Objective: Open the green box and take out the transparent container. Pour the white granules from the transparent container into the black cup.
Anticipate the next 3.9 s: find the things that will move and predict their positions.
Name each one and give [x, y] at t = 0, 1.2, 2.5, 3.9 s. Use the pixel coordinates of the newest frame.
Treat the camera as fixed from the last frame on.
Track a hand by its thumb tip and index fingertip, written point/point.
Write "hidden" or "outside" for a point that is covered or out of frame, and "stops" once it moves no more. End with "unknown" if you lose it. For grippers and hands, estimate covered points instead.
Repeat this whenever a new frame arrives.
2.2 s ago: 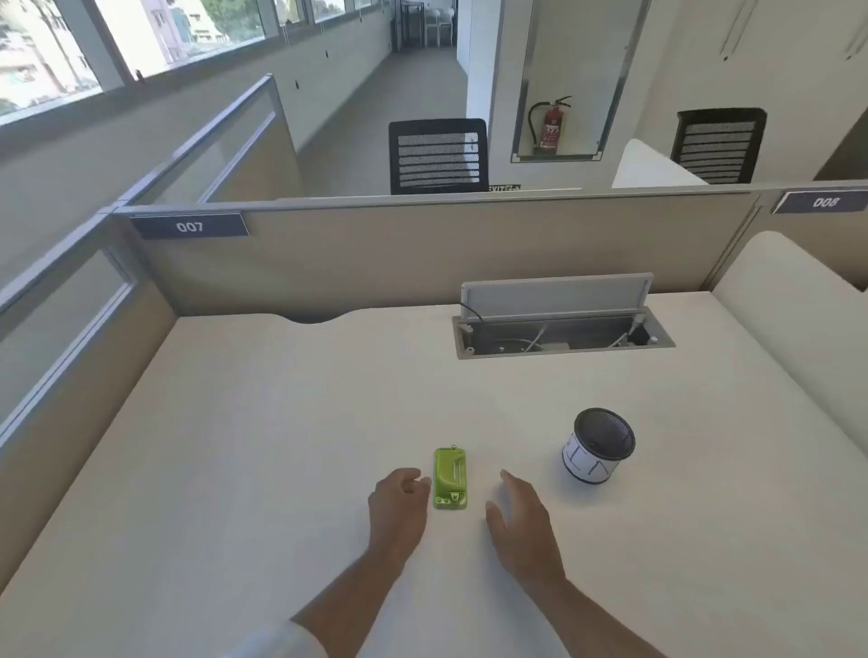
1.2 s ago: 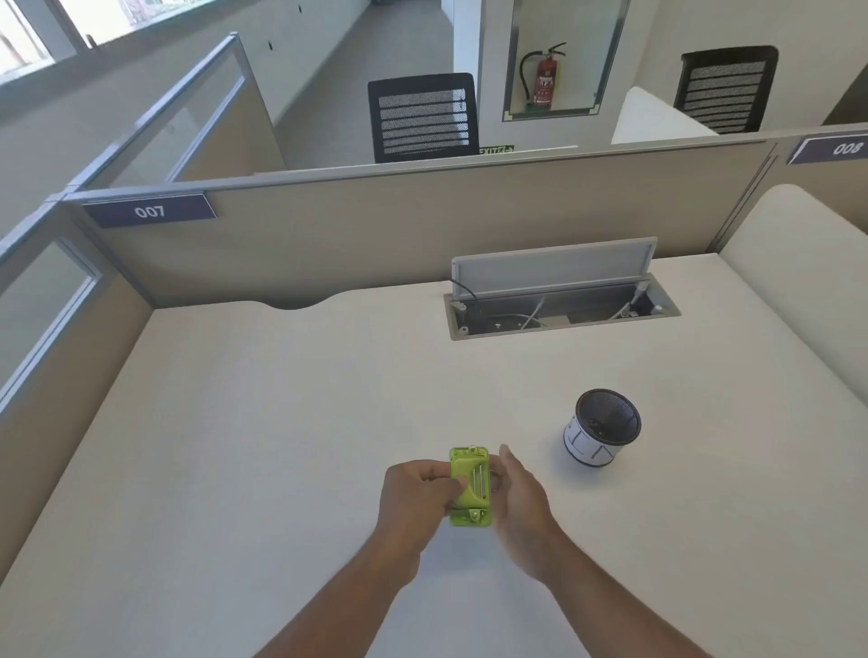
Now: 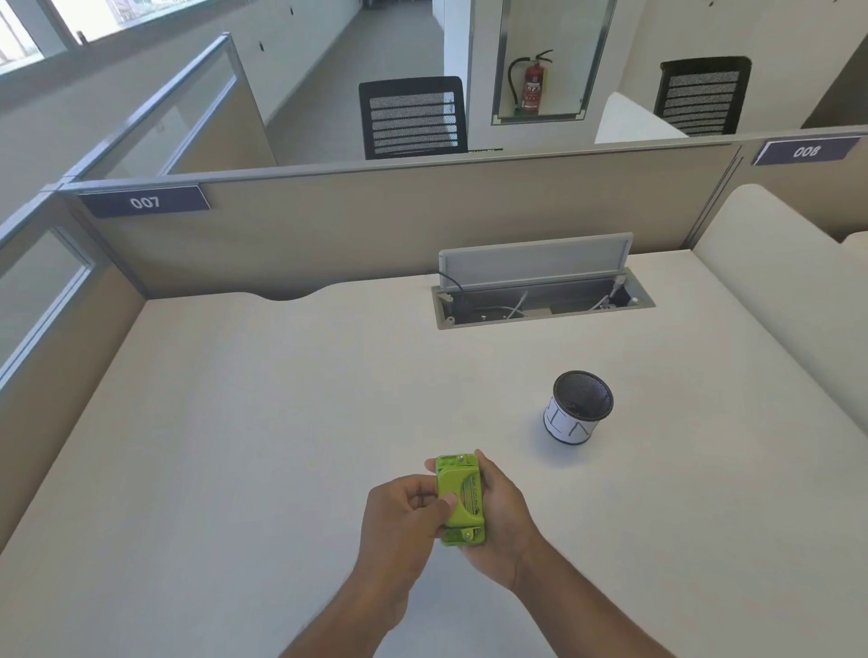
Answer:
green hole punch (green box): [460, 499] [396, 475] [394, 484] [383, 475]
transparent plastic container: hidden [474, 494] [481, 493] [543, 462]
left hand: [449, 501]/[462, 497] [411, 474]/[406, 450] [413, 481]/[390, 459] [515, 438]/[529, 451]
right hand: [473, 455]/[425, 472] [488, 447]/[438, 465] [494, 445]/[445, 461] [551, 422]/[516, 427]

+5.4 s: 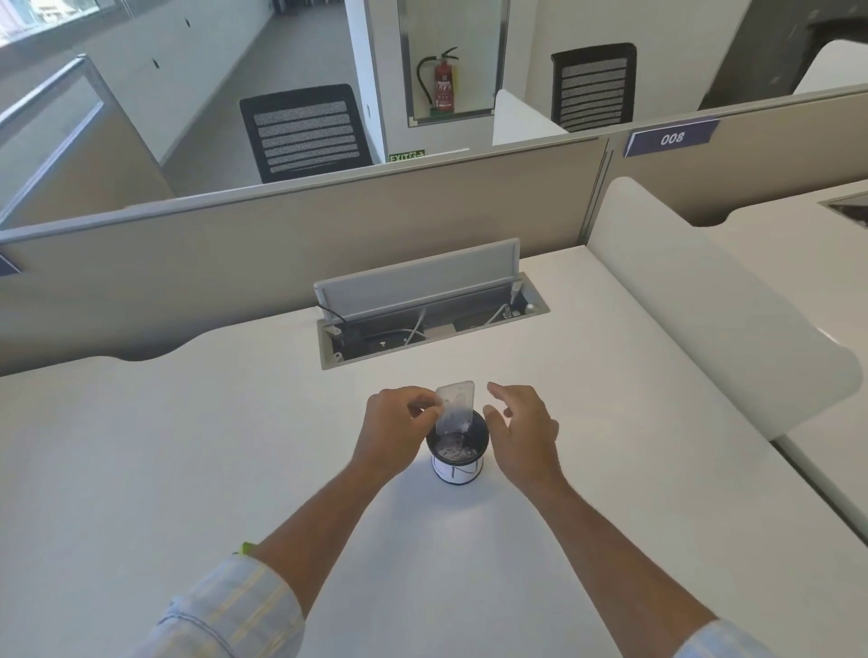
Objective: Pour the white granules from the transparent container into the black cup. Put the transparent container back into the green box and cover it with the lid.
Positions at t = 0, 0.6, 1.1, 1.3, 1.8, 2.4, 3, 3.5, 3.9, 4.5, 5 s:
green hole punch (green box): [247, 549] [247, 549] [247, 549] [247, 549] [247, 549] [247, 549] [247, 549] [247, 549] [247, 549] [254, 583] [257, 582]
transparent plastic container: [454, 407] [460, 415] [462, 422] [460, 419] [459, 421] [432, 396] [437, 462] [376, 551] [333, 566] stops
left hand: [431, 410]/[437, 407] [434, 420]/[438, 415] [435, 427]/[440, 424] [435, 423]/[440, 421] [432, 427]/[436, 423] [418, 407]/[416, 406] [413, 473]/[418, 466] [329, 548]/[333, 552] [177, 587]/[172, 538] [249, 647]/[236, 542] [250, 635]/[232, 558]
right hand: [490, 411]/[486, 390] [473, 450]/[494, 397] [466, 456]/[498, 396] [465, 460]/[485, 402] [463, 462]/[496, 399] [478, 445]/[501, 394] [477, 422]/[423, 432] [390, 501]/[338, 523] [341, 517]/[295, 541] [334, 522]/[293, 547] [338, 524]/[299, 548]

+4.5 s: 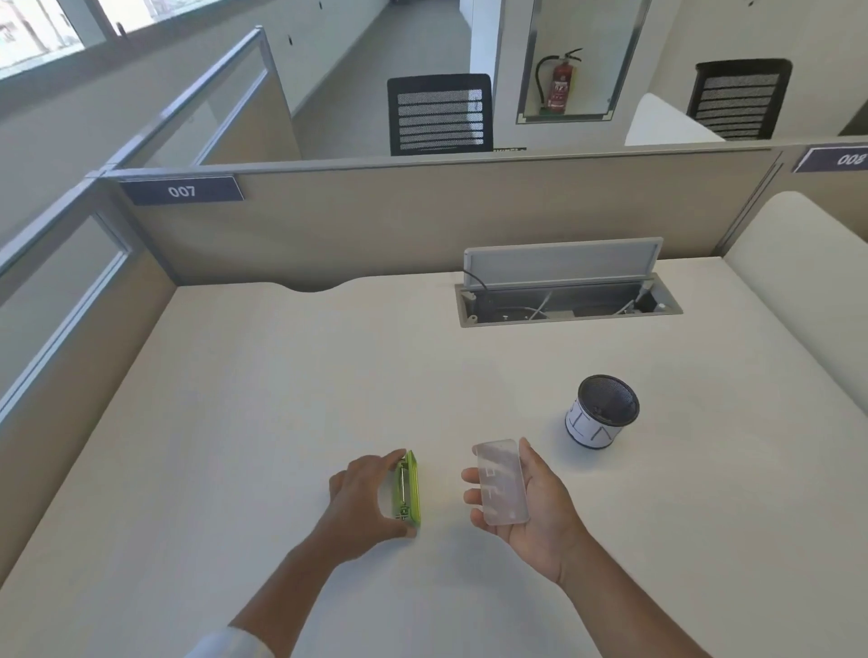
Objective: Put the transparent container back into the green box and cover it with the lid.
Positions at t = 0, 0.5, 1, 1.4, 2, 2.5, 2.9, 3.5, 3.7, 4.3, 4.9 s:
green hole punch (green box): [407, 488] [414, 487] [437, 470] [480, 478] [485, 478] [476, 473] [454, 462] [447, 473] [457, 496] [455, 501] [422, 468]
left hand: [416, 532]/[402, 449] [420, 522]/[407, 459] [440, 502]/[430, 432] [483, 503]/[482, 435] [485, 502]/[490, 434] [482, 510]/[468, 421] [462, 497]/[440, 419] [444, 493]/[449, 473] [449, 510]/[460, 485] [448, 512]/[462, 482] [418, 486]/[424, 466]
right hand: [512, 443]/[467, 458] [514, 446]/[471, 461] [509, 447]/[469, 460] [506, 443]/[460, 444] [501, 438]/[462, 442] [497, 446]/[448, 456] [478, 468]/[446, 481] [474, 473]/[459, 504] [479, 464]/[463, 483] [476, 466]/[459, 483] [501, 498]/[507, 464]

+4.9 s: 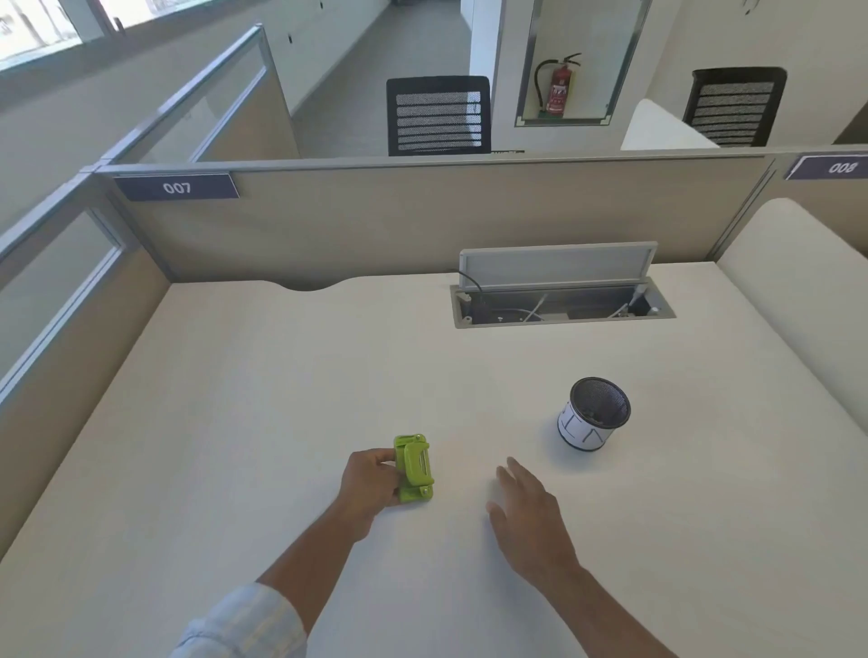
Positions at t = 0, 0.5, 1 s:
left hand: [409, 486]/[416, 466] [387, 474]/[397, 471] [378, 477]/[393, 478]
right hand: [492, 499]/[499, 465] [472, 520]/[498, 467] [473, 523]/[498, 471]

